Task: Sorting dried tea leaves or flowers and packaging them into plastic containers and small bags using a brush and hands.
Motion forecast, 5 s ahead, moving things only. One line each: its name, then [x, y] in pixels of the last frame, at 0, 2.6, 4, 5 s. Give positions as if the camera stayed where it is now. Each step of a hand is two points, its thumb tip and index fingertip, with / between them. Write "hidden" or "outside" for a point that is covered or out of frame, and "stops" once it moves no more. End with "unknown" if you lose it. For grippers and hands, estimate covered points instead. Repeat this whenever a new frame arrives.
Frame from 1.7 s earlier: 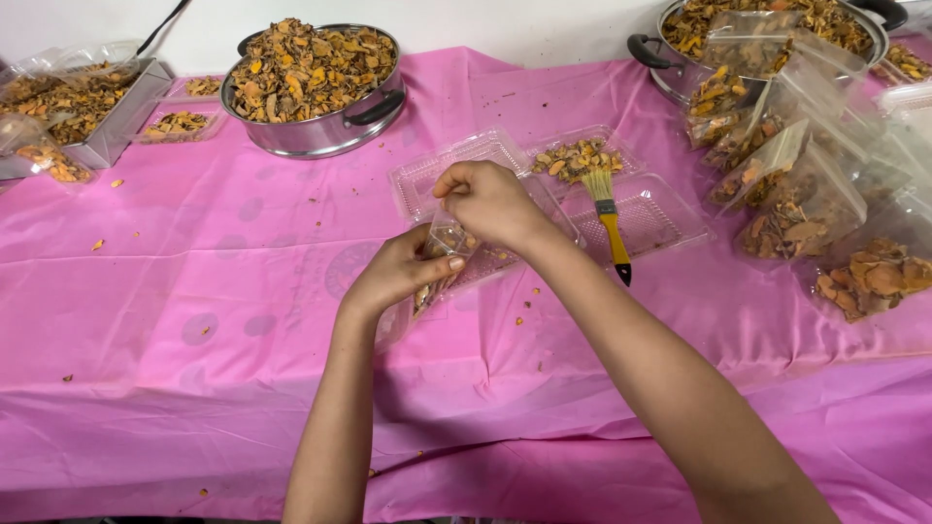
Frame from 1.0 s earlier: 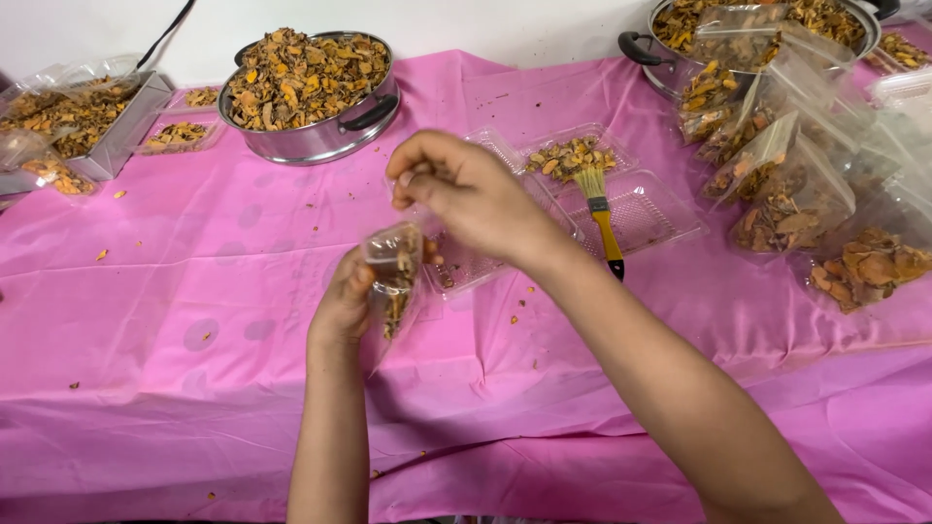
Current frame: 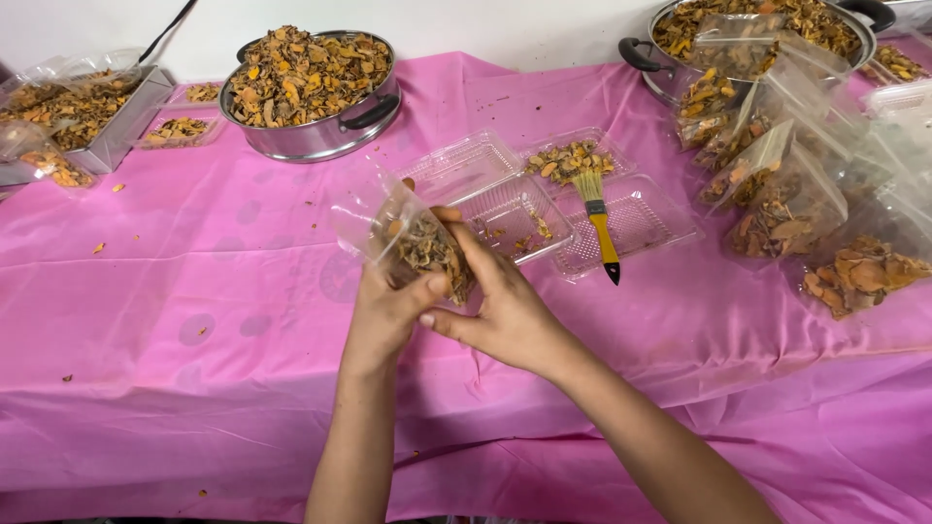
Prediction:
small clear zip bag of dried pieces: [408, 243] hidden [530, 443] [432, 353]
left hand: [454, 284]/[423, 199] [502, 396]/[465, 335] [562, 458]/[522, 374] [481, 303]/[470, 290]
right hand: [427, 331]/[445, 222] outside [566, 439]/[524, 393] [542, 241]/[539, 230]

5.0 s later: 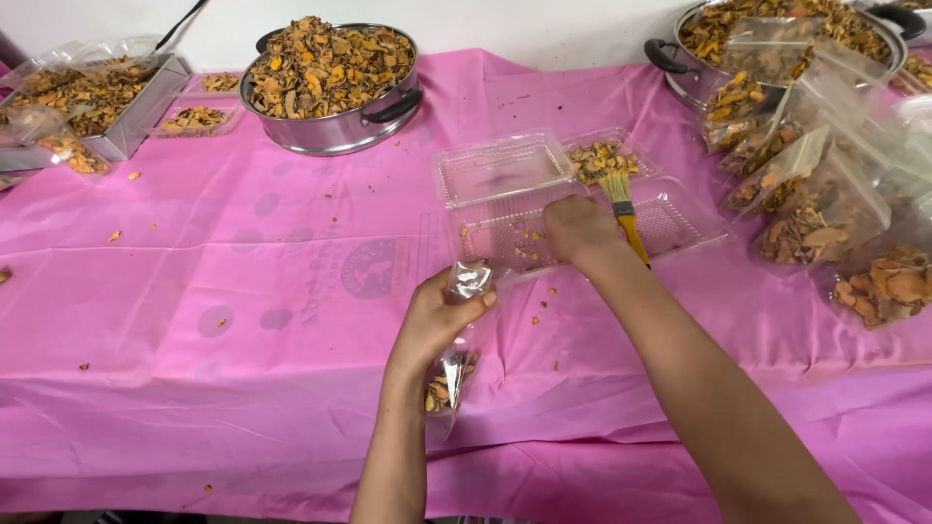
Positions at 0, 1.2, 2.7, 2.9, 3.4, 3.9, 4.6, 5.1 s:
small clear zip bag of dried pieces: [456, 346] [475, 359] [456, 370] [447, 361] [439, 337] [447, 342] [440, 332] [434, 334]
clear clamshell container with crumbs: [513, 201] [530, 214] [543, 219] [503, 213] stops
left hand: [506, 298]/[494, 285] [520, 313]/[487, 273] [434, 315]/[465, 275] [407, 307]/[438, 279] [376, 305]/[399, 284] [387, 294]/[417, 259] [381, 284]/[410, 257] [368, 284]/[402, 258]
right hand: [560, 240]/[557, 229] [595, 265]/[586, 253] [498, 253]/[492, 253] [536, 273]/[541, 284] [489, 251]/[487, 250] [462, 254]/[453, 247] [443, 299]/[442, 290] [472, 275]/[439, 276]

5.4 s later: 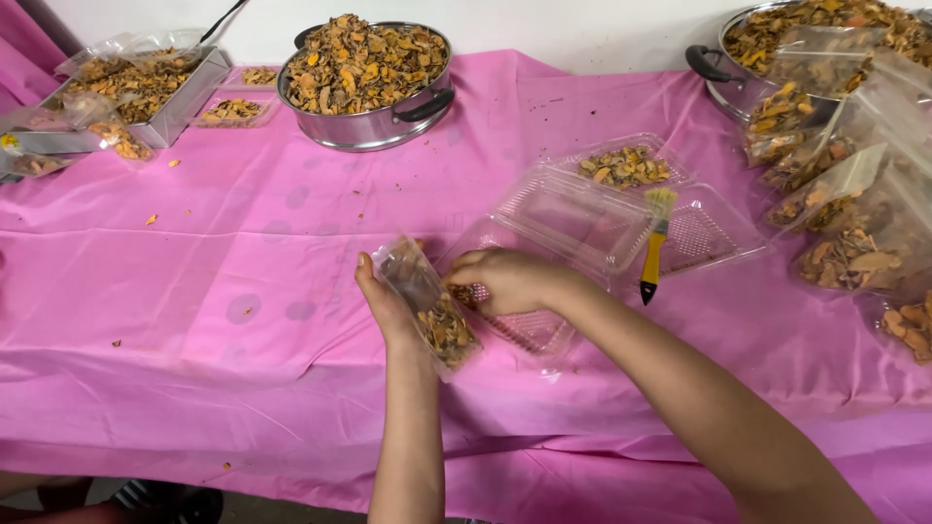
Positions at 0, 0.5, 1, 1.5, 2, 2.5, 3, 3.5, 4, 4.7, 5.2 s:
small clear zip bag of dried pieces: [428, 306] [420, 304] [421, 303] [410, 303] [413, 294] [442, 312] [417, 323] [418, 327] [414, 333] [413, 338] [401, 332]
clear clamshell container with crumbs: [548, 256] [557, 269] [565, 274] [565, 274] [565, 274] [565, 274] [565, 274] [565, 274] [565, 274] [565, 274] [552, 267]
left hand: [358, 257]/[401, 245] [370, 238]/[416, 235] [375, 236]/[417, 235] [350, 247]/[404, 238] [383, 238]/[392, 211] [502, 298]/[484, 224] [446, 294]/[454, 244] [422, 275]/[443, 261] [398, 267]/[421, 262] [403, 271]/[431, 262] [363, 286]/[382, 267]
right hand: [484, 311]/[445, 289] [469, 309]/[445, 287] [463, 305]/[448, 293] [460, 304]/[452, 300] [476, 259]/[465, 253] [481, 242]/[462, 232] [513, 253]/[488, 239] [481, 301]/[471, 299] [474, 311]/[463, 298] [471, 305]/[464, 300] [488, 275]/[481, 273]

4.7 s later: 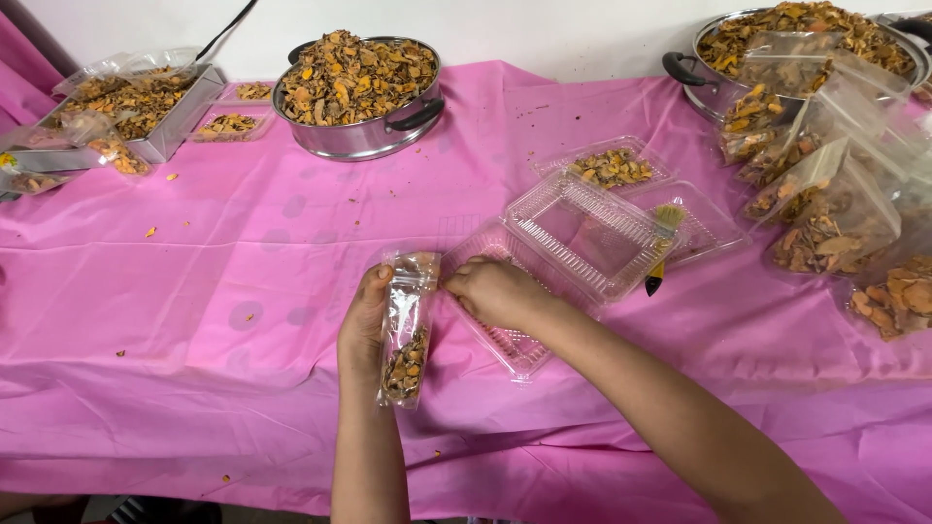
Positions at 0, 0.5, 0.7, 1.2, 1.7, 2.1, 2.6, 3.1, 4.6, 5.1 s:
small clear zip bag of dried pieces: [408, 330] [397, 331] [389, 328] [427, 325] [408, 341] [419, 354] [420, 363] stops
clear clamshell container with crumbs: [553, 265] [536, 260] [537, 261] [537, 261] [530, 252] [530, 246] [521, 242] stops
left hand: [396, 267]/[423, 259] [359, 288]/[377, 269] [364, 277]/[387, 263] [465, 306]/[462, 235] [452, 308]/[450, 271] [437, 316]/[437, 269] [432, 323]/[433, 273] [425, 317]/[427, 270] stops
right hand: [463, 301]/[456, 296] [478, 271]/[471, 269] [498, 248]/[489, 243] [475, 256]/[457, 259] [513, 263]/[520, 268] [511, 259]/[524, 267] [492, 267]/[494, 266] [505, 255]/[501, 255] [490, 264]/[490, 269] [486, 286]/[490, 287]

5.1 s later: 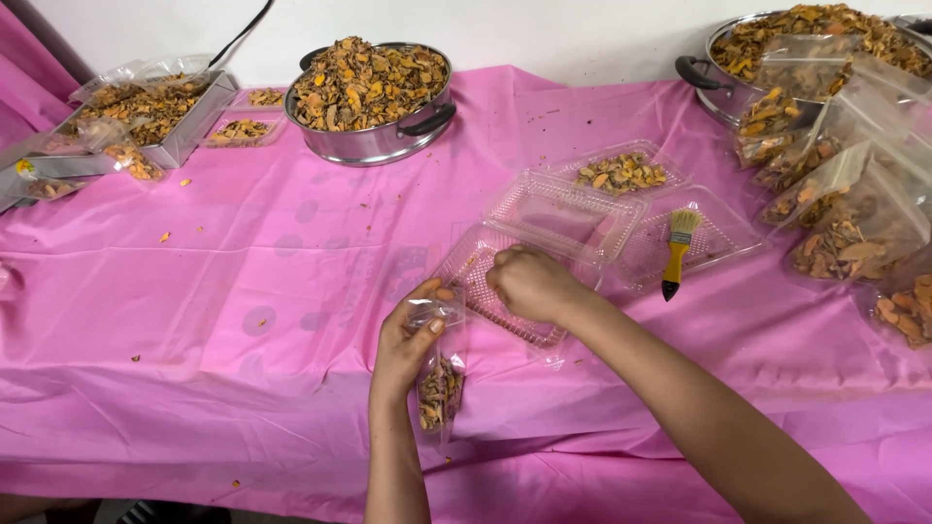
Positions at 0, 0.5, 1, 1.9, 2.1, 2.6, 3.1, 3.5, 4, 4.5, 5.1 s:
small clear zip bag of dried pieces: [441, 370] [439, 366] [457, 365] [716, 477] [741, 508] [726, 517] outside [687, 509] [709, 501] [727, 495] outside
left hand: [445, 321]/[438, 276] [444, 320]/[438, 275] [491, 342]/[479, 274] [681, 495]/[590, 364] [668, 471]/[666, 453] [681, 495]/[651, 495] [693, 512]/[667, 514] [652, 495]/[607, 504] [664, 503]/[641, 504] [648, 493]/[623, 489] [615, 456]/[594, 460]
right hand: [499, 293]/[503, 293] [513, 285]/[520, 287] [490, 289]/[482, 287] [734, 478]/[724, 458] [749, 507]/[731, 472] [734, 506]/[718, 500] [707, 518]/[692, 521] [707, 516]/[686, 506] [668, 506]/[668, 513] [735, 486]/[733, 481] outside

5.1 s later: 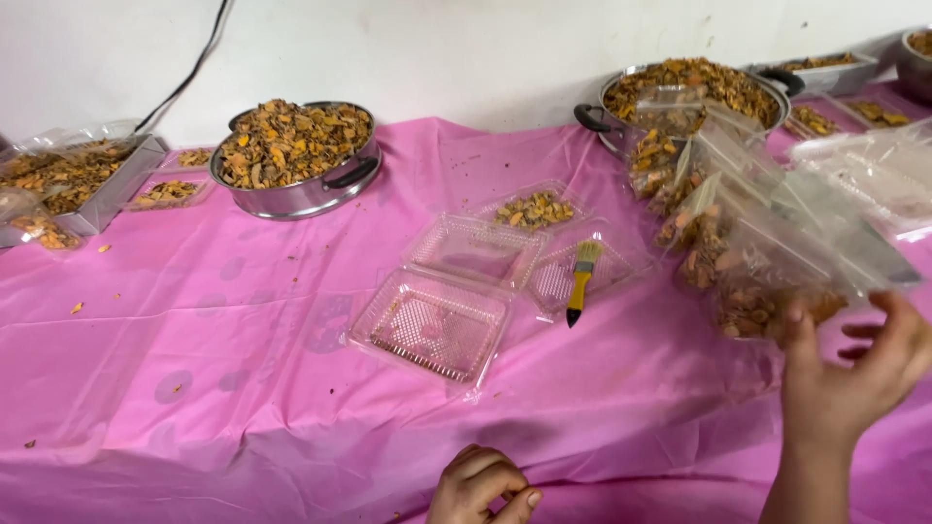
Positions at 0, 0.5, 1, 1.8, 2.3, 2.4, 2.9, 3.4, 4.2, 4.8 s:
clear clamshell container with crumbs: [453, 288] [449, 287] [385, 283] [389, 279] [354, 297] stops
clear clamshell container of dried pieces: [561, 240] [561, 240] [561, 240] [557, 251] [577, 302] [583, 315] [548, 311] [540, 266] stops
yellow-handled brush: [581, 281] [581, 281] [583, 290] [585, 305] [646, 365] [674, 363] [636, 269] [635, 291] [636, 275] [619, 301]
left hand: [539, 488]/[521, 494] [477, 363]/[468, 331] [428, 370]/[415, 326] [386, 369]/[382, 338] [362, 380]/[368, 341] [415, 380]/[432, 334] [517, 391]/[499, 375] [595, 324]/[554, 288] [517, 313]/[506, 290] [545, 279]/[546, 253]
right hand: [801, 301]/[880, 291] [617, 322]/[620, 290] [588, 325]/[575, 297] [583, 330]/[571, 316] [638, 379]/[627, 364] [660, 371]/[658, 363] [627, 282]/[618, 266] [632, 279]/[630, 278] [613, 285]/[616, 270] [602, 298]/[606, 291]

